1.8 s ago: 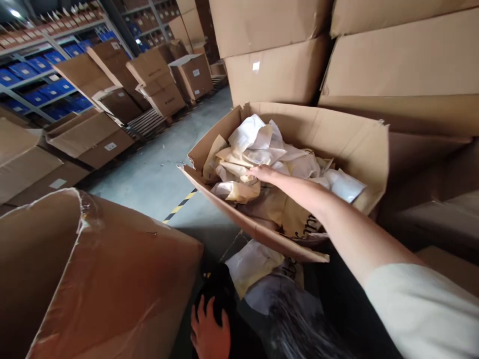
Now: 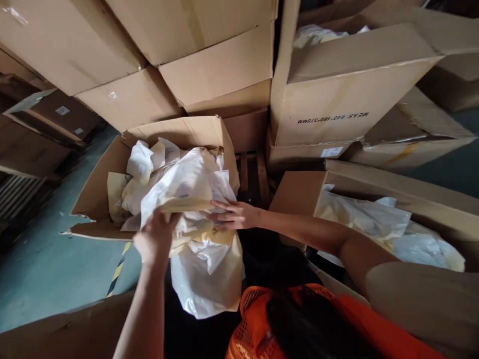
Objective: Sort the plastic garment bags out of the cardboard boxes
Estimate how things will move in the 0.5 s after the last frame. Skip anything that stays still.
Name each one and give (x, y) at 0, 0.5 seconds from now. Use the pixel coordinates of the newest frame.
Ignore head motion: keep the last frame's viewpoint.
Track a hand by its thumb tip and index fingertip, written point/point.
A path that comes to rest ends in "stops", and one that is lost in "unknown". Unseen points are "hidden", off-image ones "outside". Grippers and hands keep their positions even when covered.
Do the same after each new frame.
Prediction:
bunch of white and yellow plastic garment bags: (206, 241) (197, 232)
flat white and cream garment bag with a printed label: (178, 189) (431, 166)
left hand: (160, 214)/(159, 209) (397, 226)/(398, 190)

